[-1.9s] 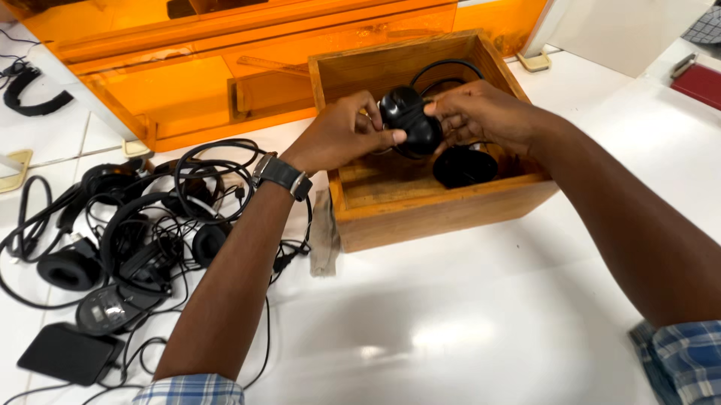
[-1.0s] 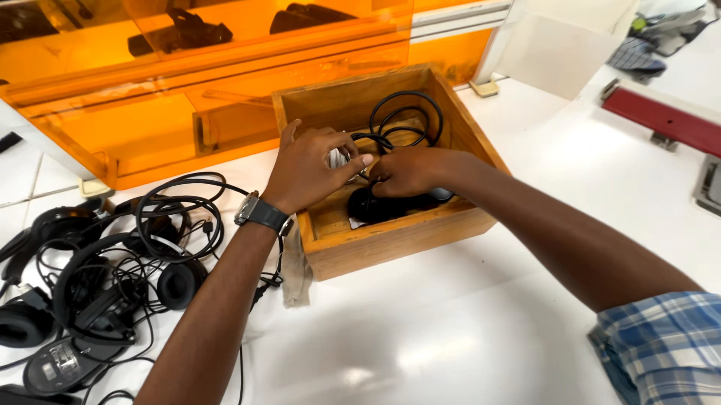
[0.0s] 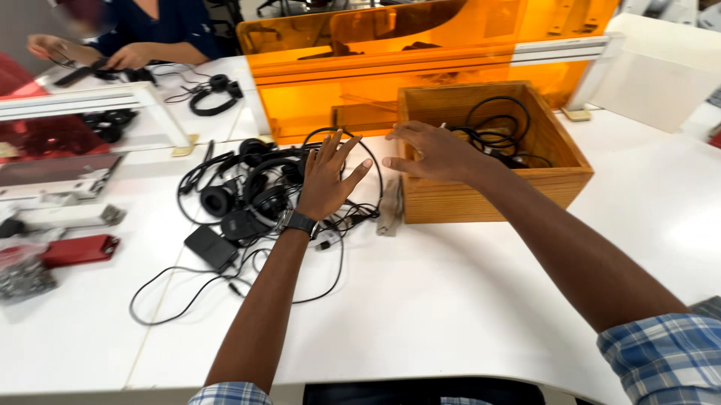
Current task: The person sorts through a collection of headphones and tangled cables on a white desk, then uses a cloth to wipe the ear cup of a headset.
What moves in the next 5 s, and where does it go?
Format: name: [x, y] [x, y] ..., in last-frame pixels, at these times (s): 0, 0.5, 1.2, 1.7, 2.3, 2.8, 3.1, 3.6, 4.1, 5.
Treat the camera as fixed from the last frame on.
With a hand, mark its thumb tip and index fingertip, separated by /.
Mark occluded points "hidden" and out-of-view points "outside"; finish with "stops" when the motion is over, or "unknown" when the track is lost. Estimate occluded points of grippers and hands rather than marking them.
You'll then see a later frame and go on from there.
thick black coiled cable: [344, 163] [344, 163] [344, 163] [344, 163] [344, 163] [344, 163] [344, 163] [344, 163] [344, 163] [338, 124]
black headset with padded band: [276, 189] [276, 189] [276, 189] [276, 189] [249, 175] [258, 168] [257, 166] [257, 161] [258, 165] [268, 169]
left hand: [370, 166]/[359, 137] [364, 170]/[357, 143] [351, 179]/[348, 162] [341, 184]/[337, 175] [336, 162]/[301, 132] [327, 166]/[294, 132] [324, 167]/[293, 130] [320, 156]/[281, 128] [306, 151]/[288, 133] [343, 182]/[329, 152]
right hand: [389, 164]/[395, 141] [362, 183]/[362, 167] [377, 183]/[365, 165] [351, 162]/[349, 153] [355, 153]/[351, 152] [340, 171]/[335, 156] [335, 171]/[336, 167] [342, 165]/[339, 160] [325, 188]/[322, 155] [347, 154]/[354, 144]

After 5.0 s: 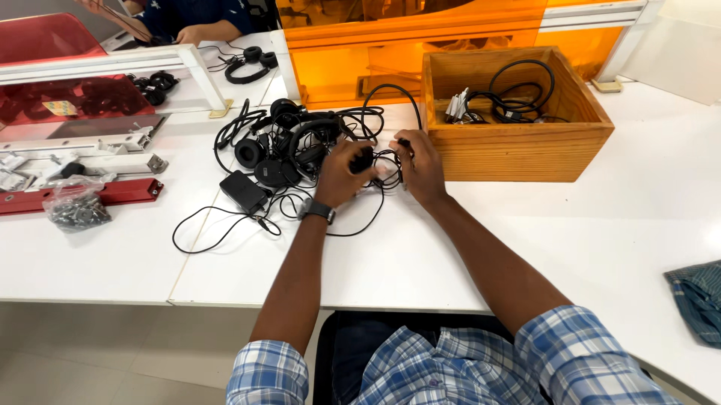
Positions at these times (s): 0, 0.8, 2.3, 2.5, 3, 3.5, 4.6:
thick black coiled cable: [386, 116] [365, 119] [368, 132] [371, 131] [369, 119] [371, 135] [370, 149]
left hand: [385, 171]/[374, 143] [359, 146]/[363, 139] [343, 145]/[346, 136] [359, 150]/[363, 142] [355, 144]/[327, 116] [347, 136]/[341, 126] [376, 165]/[346, 115]
right hand: [392, 145]/[398, 137] [381, 173]/[377, 153] [388, 162]/[379, 145] [380, 158]/[390, 122] [376, 179]/[367, 156] [409, 142]/[402, 116] [407, 165]/[386, 124]

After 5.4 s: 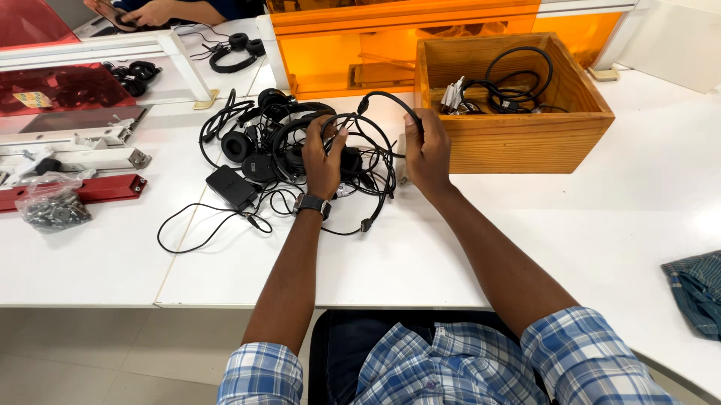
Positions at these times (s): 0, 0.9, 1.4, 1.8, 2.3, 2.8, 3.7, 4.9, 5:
black wired mouse with underside label: [260, 169] [260, 169] [260, 169] [260, 169] [260, 169] [269, 154] [285, 127] [381, 146] [385, 143]
thick black coiled cable: [371, 136] [370, 145] [370, 147] [370, 144] [359, 150] [366, 147] stops
black headset with padded band: [305, 142] [305, 142] [305, 142] [305, 142] [305, 142] [305, 142] [323, 133] stops
left hand: [344, 129]/[334, 118] [369, 138]/[360, 116] [346, 125]/[334, 113] [341, 129]/[320, 117] [331, 130]/[331, 119] [278, 146]/[260, 150] [302, 125]/[278, 110] [396, 151]/[380, 110] [398, 153]/[380, 111]
right hand: [408, 117]/[407, 121] [376, 143]/[378, 134] [392, 134]/[389, 121] [385, 130]/[387, 119] [346, 185]/[339, 149] [350, 175]/[349, 163] [364, 165]/[364, 154] [388, 158]/[379, 131] [387, 155]/[385, 128]

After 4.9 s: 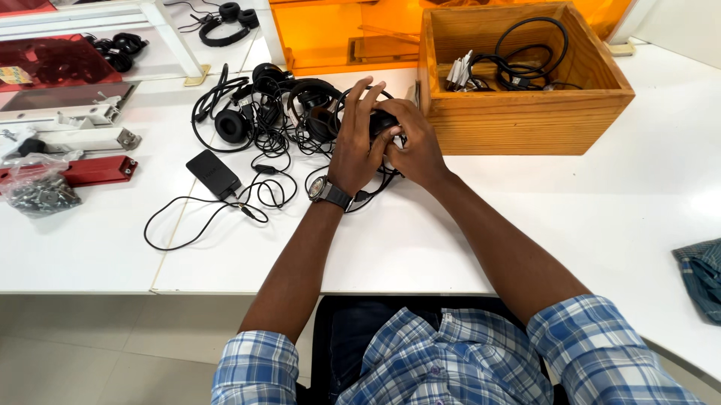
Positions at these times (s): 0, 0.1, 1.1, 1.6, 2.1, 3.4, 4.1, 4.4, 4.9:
black wired mouse with underside label: [382, 123] [386, 119] [447, 67] [407, 91] [403, 99] [367, 110] [360, 120] stops
small grey-white cloth: hidden hidden hidden hidden hidden [382, 88] [382, 88] [382, 88] [383, 105]
left hand: [397, 128]/[379, 82] [400, 130]/[380, 84] [375, 135]/[369, 83] [381, 121]/[367, 80] [378, 115]/[383, 109] [378, 117]/[354, 89] [363, 119]/[352, 105] [362, 121]/[352, 106] [359, 118]/[342, 101]
right hand: [389, 136]/[379, 106] [388, 132]/[385, 102] [447, 64]/[456, 54] [396, 100]/[423, 77] [401, 108]/[418, 91] [376, 132]/[362, 140] [383, 127]/[370, 93] [373, 126]/[378, 88] [390, 136]/[388, 121]

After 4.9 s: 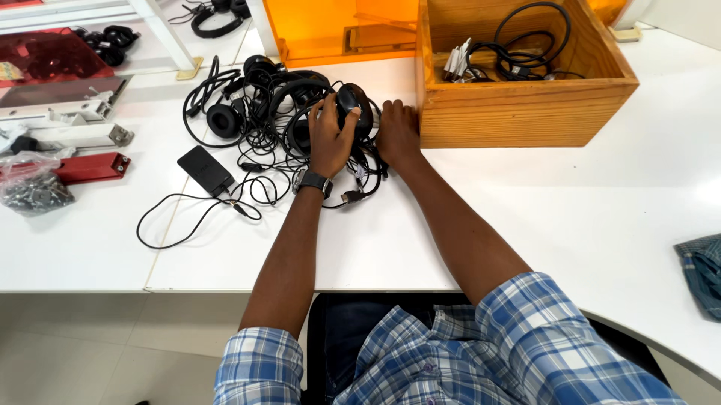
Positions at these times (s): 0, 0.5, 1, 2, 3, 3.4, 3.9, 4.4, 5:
black wired mouse with underside label: [354, 109] [356, 100] [378, 112] [367, 108] [363, 113] [361, 115] [362, 104] [357, 110] [357, 117]
small grey-white cloth: [381, 98] [383, 116] [396, 107] [390, 120] [394, 95] [378, 98] [375, 95] [362, 112] [378, 107]
left hand: [356, 111]/[338, 94] [362, 106]/[343, 89] [386, 121]/[369, 97] [362, 105]/[359, 89] [358, 104]/[359, 90] [344, 101]/[355, 89] [366, 107]/[368, 89] [340, 93]/[359, 110] [342, 98]/[362, 106]
right hand: [387, 130]/[385, 114] [377, 114]/[383, 108] [391, 110]/[394, 91] [393, 125]/[389, 99] [401, 102]/[388, 90] [378, 111]/[381, 83] [385, 114]/[374, 98] [377, 124]/[362, 110] [387, 114]/[376, 100]

